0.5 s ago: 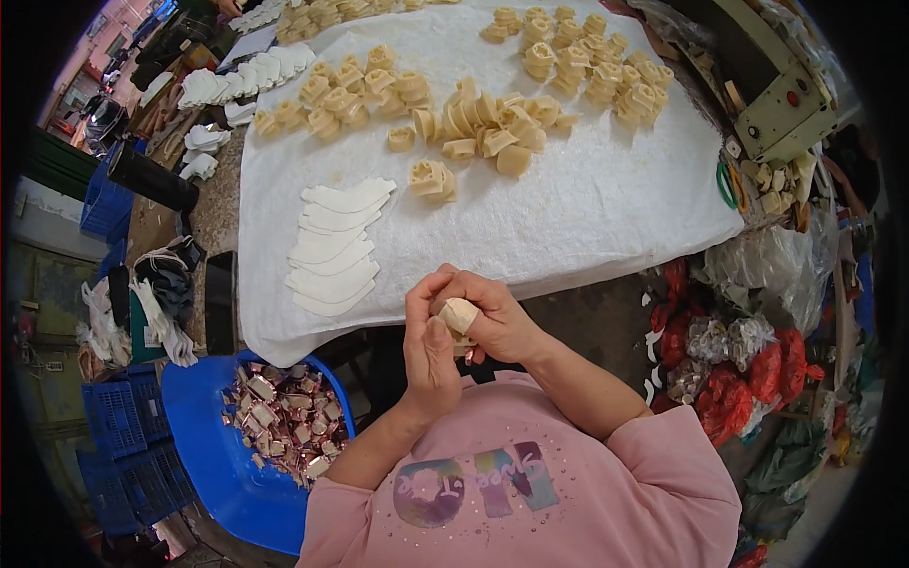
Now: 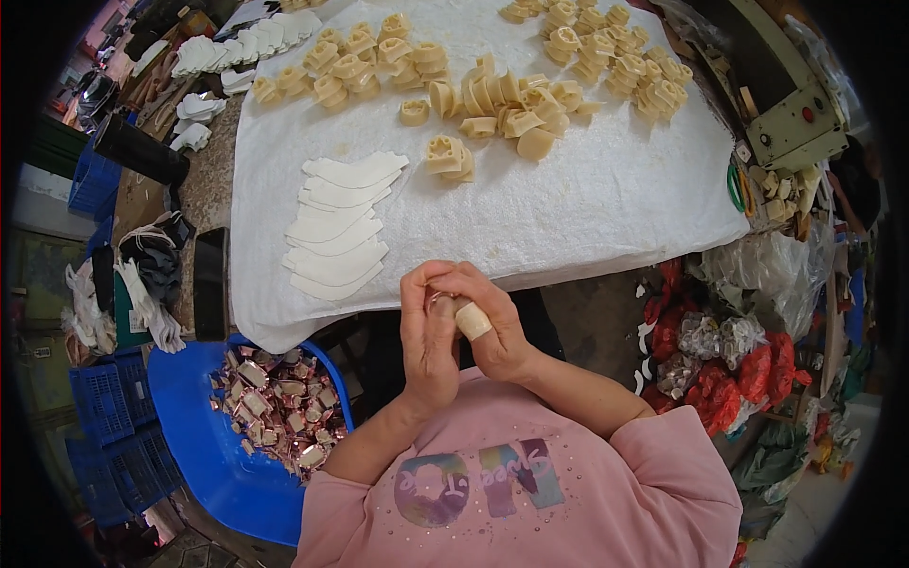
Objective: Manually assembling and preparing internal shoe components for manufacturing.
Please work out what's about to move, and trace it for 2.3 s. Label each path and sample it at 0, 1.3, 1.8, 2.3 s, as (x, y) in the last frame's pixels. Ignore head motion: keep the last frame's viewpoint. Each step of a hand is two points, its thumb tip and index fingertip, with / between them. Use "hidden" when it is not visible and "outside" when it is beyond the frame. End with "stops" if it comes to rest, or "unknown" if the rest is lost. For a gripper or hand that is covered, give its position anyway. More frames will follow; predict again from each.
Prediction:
beige heel block with metallic pink shell: (445, 308) (434, 293) (443, 302) (450, 290)
left hand: (436, 299)/(434, 259) (442, 314)/(422, 268) (451, 313)/(442, 268) (471, 293)/(437, 268)
right hand: (459, 307)/(433, 281) (461, 262)/(446, 265) (454, 280)/(449, 280) (460, 263)/(447, 265)

